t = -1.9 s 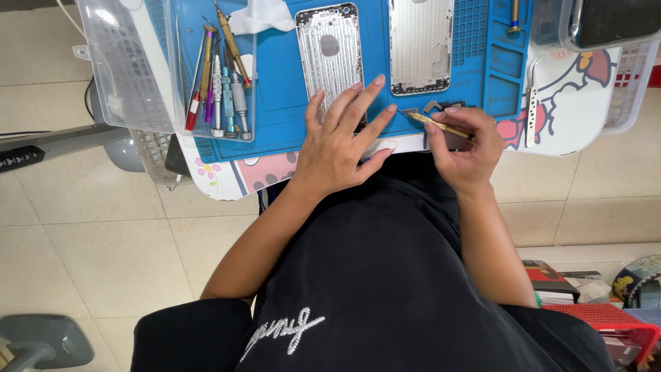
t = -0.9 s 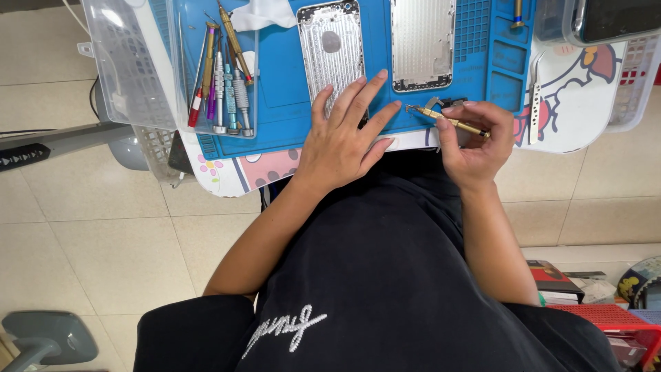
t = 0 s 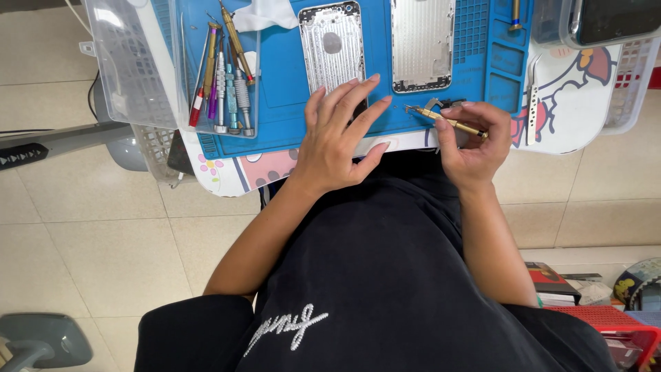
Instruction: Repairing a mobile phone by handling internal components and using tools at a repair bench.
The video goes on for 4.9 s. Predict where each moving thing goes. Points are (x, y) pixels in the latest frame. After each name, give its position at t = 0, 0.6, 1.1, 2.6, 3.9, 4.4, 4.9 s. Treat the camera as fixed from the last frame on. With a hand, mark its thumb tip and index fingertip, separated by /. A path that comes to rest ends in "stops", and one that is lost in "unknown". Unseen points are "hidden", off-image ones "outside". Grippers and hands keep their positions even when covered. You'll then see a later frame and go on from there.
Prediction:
left hand: (384, 149)/(386, 103) (338, 130)/(334, 122) (337, 119)/(331, 114) (374, 124)/(375, 122) (396, 119)/(393, 108) (398, 115)/(396, 107) (398, 111)/(398, 99)

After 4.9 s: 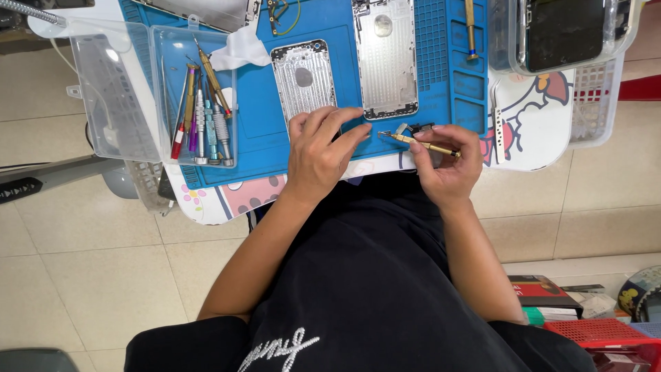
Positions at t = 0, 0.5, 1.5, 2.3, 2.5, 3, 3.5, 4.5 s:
gold precision screwdriver: (421, 144) (419, 144) (325, 155) (328, 154) (316, 156) (300, 155) (304, 164) (294, 164)
left hand: (367, 138)/(365, 128) (302, 155)/(301, 136) (315, 171)/(294, 125) (315, 167)/(296, 123) (315, 166)/(296, 123) (313, 168)/(293, 126) (311, 169)/(290, 127) (316, 169)/(296, 127)
right hand: (415, 143)/(440, 129) (415, 146)/(441, 126) (339, 156)/(340, 141) (341, 157)/(345, 142) (334, 159)/(331, 152) (308, 158)/(297, 146) (291, 162)/(301, 156) (297, 166)/(283, 157)

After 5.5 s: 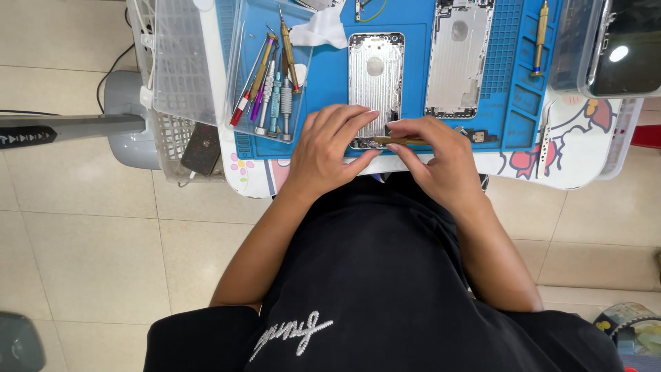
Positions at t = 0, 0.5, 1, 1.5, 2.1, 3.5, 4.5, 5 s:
gold precision screwdriver: (398, 141) (470, 151) (539, 135) (536, 134) (541, 138) (390, 140) (360, 142) (349, 142)
left hand: (377, 154)/(374, 113) (382, 153)/(380, 122) (420, 154)/(424, 121) (496, 158)/(506, 114) (505, 156)/(507, 119) (365, 156)/(352, 96) (363, 154)/(358, 102) (359, 155)/(356, 101)
right hand: (392, 146)/(393, 124) (465, 149)/(473, 139) (542, 126)/(557, 121) (540, 125)/(557, 123) (548, 130)/(565, 128) (389, 137)/(389, 133) (356, 144)/(361, 138) (346, 147)/(359, 140)

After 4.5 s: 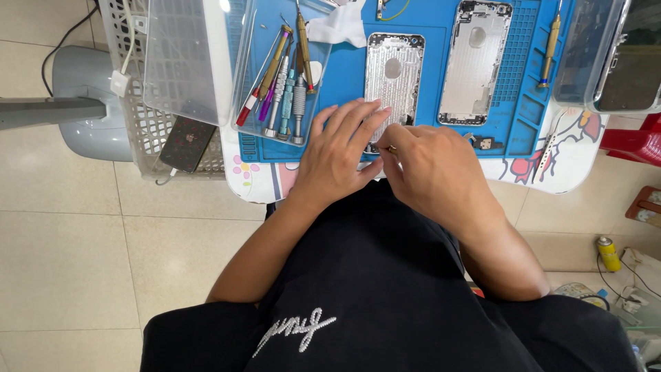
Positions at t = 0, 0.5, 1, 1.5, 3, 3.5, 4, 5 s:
gold precision screwdriver: (390, 150) (377, 149) (386, 150) (394, 150) (536, 144) (527, 142) stops
left hand: (383, 159)/(387, 108) (379, 160)/(385, 107) (385, 160)/(385, 108) (388, 162)/(386, 111) (407, 141)/(400, 139) (497, 131)/(498, 125) (495, 127)/(498, 123) (374, 112)/(395, 97)
right hand: (386, 152)/(392, 146) (374, 154)/(388, 147) (385, 157)/(386, 149) (388, 158)/(385, 145) (531, 139)/(555, 139) (521, 140)/(550, 140) (519, 136)/(551, 135) (535, 139)/(532, 131)

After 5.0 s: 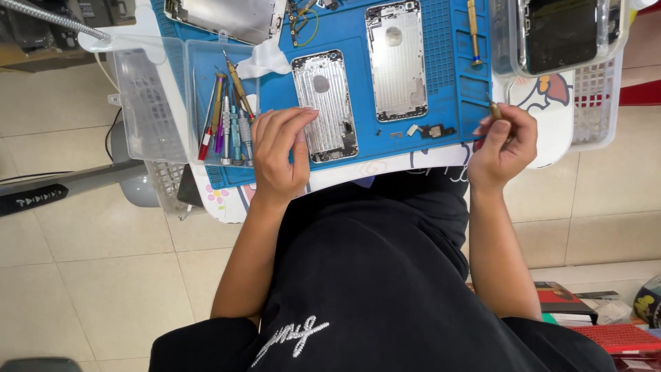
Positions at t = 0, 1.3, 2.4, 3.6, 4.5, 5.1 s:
gold precision screwdriver: (498, 117) (453, 136) (443, 139) (442, 144) stops
left hand: (301, 130)/(313, 114) (322, 149)/(327, 138) (321, 151)/(326, 138) (403, 147)/(402, 118) (391, 129)/(389, 114) (390, 143)/(391, 121)
right hand: (503, 117)/(502, 108) (445, 112)/(442, 122) (429, 125)/(431, 115) (434, 125)/(430, 120) (429, 126)/(428, 119) (426, 126)/(426, 119)

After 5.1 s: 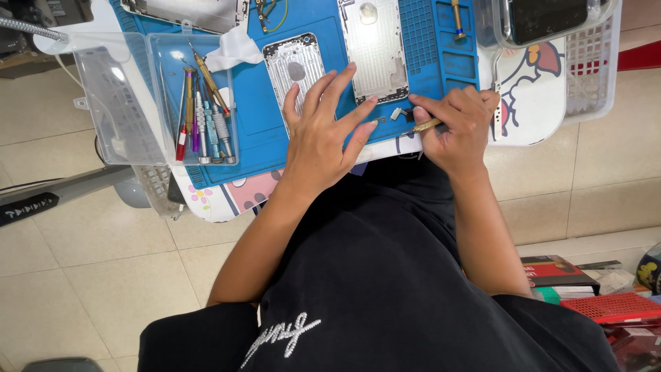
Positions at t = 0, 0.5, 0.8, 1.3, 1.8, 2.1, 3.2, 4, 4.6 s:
gold precision screwdriver: (426, 126) (434, 126) (455, 125) (457, 125) (428, 130) (435, 130) (438, 134) (435, 135) (449, 129)
left hand: (374, 128)/(374, 105) (353, 144)/(359, 122) (403, 107)/(393, 104) (402, 104)/(394, 95) (369, 107)/(366, 85) (341, 136)/(339, 118) (322, 138)/(323, 125) (320, 138)/(322, 124) (305, 141)/(307, 116)
right hand: (413, 108)/(413, 100) (422, 105)/(420, 102) (443, 103)/(431, 105) (444, 104)/(433, 107) (407, 117)/(410, 103) (414, 113)/(420, 103) (418, 121)/(418, 110) (416, 117)/(417, 109) (434, 108)/(429, 101)

